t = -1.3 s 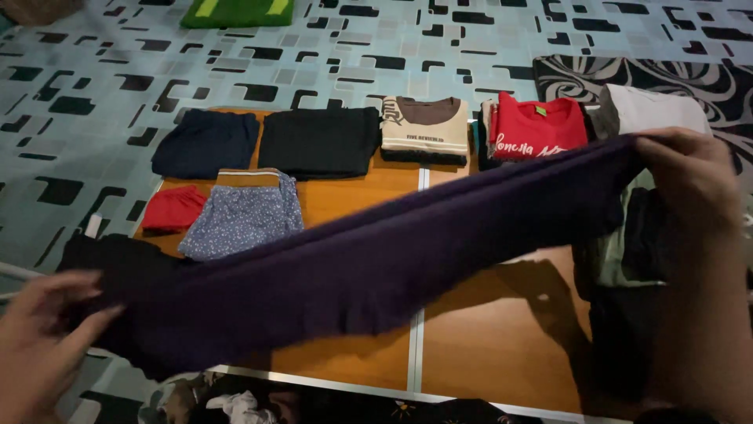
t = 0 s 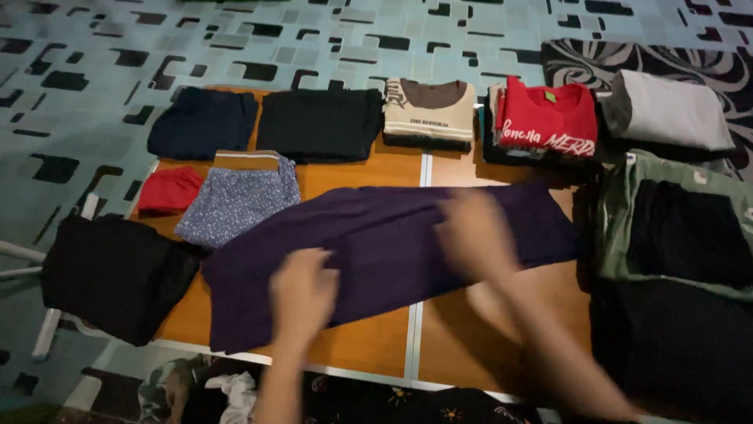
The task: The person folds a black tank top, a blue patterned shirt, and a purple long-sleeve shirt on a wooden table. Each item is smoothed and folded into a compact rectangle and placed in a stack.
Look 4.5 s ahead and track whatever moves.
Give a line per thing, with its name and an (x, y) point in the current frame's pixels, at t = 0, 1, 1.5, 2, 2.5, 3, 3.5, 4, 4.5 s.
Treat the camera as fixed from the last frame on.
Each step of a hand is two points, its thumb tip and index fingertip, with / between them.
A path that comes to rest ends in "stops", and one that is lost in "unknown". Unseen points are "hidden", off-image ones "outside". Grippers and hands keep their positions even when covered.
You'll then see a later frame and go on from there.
left hand: (330, 273)/(327, 254) (377, 209)/(375, 200) (368, 191)/(363, 188) (370, 247)/(359, 213) (339, 272)/(320, 248) (307, 290)/(286, 263) (297, 294)/(272, 269) (299, 294)/(274, 270) (298, 288)/(272, 267)
right hand: (445, 233)/(445, 218) (505, 221)/(525, 198) (505, 222)/(527, 197) (397, 244)/(401, 208) (452, 225)/(466, 201) (481, 229)/(493, 199) (344, 297)/(342, 256) (497, 219)/(521, 196) (340, 280)/(335, 243)

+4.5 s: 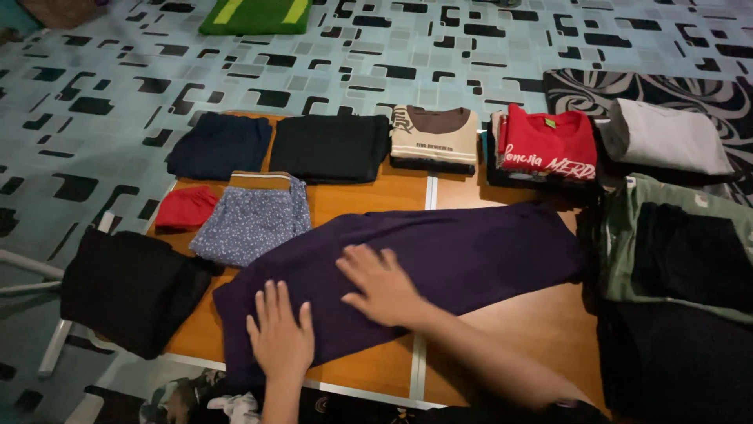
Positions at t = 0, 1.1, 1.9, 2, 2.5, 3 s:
dark purple garment: (393, 273) (404, 284) (452, 274) (446, 273) (438, 270) (438, 270)
left hand: (305, 305)/(280, 284) (243, 317)/(242, 309) (383, 262)/(373, 264) (373, 265)/(364, 270) (415, 308)/(390, 260) (426, 322)/(377, 262)
right hand: (347, 297)/(343, 260) (294, 369)/(289, 360) (527, 231)/(518, 235) (517, 228)/(509, 234) (385, 288)/(380, 257) (424, 254)/(424, 221)

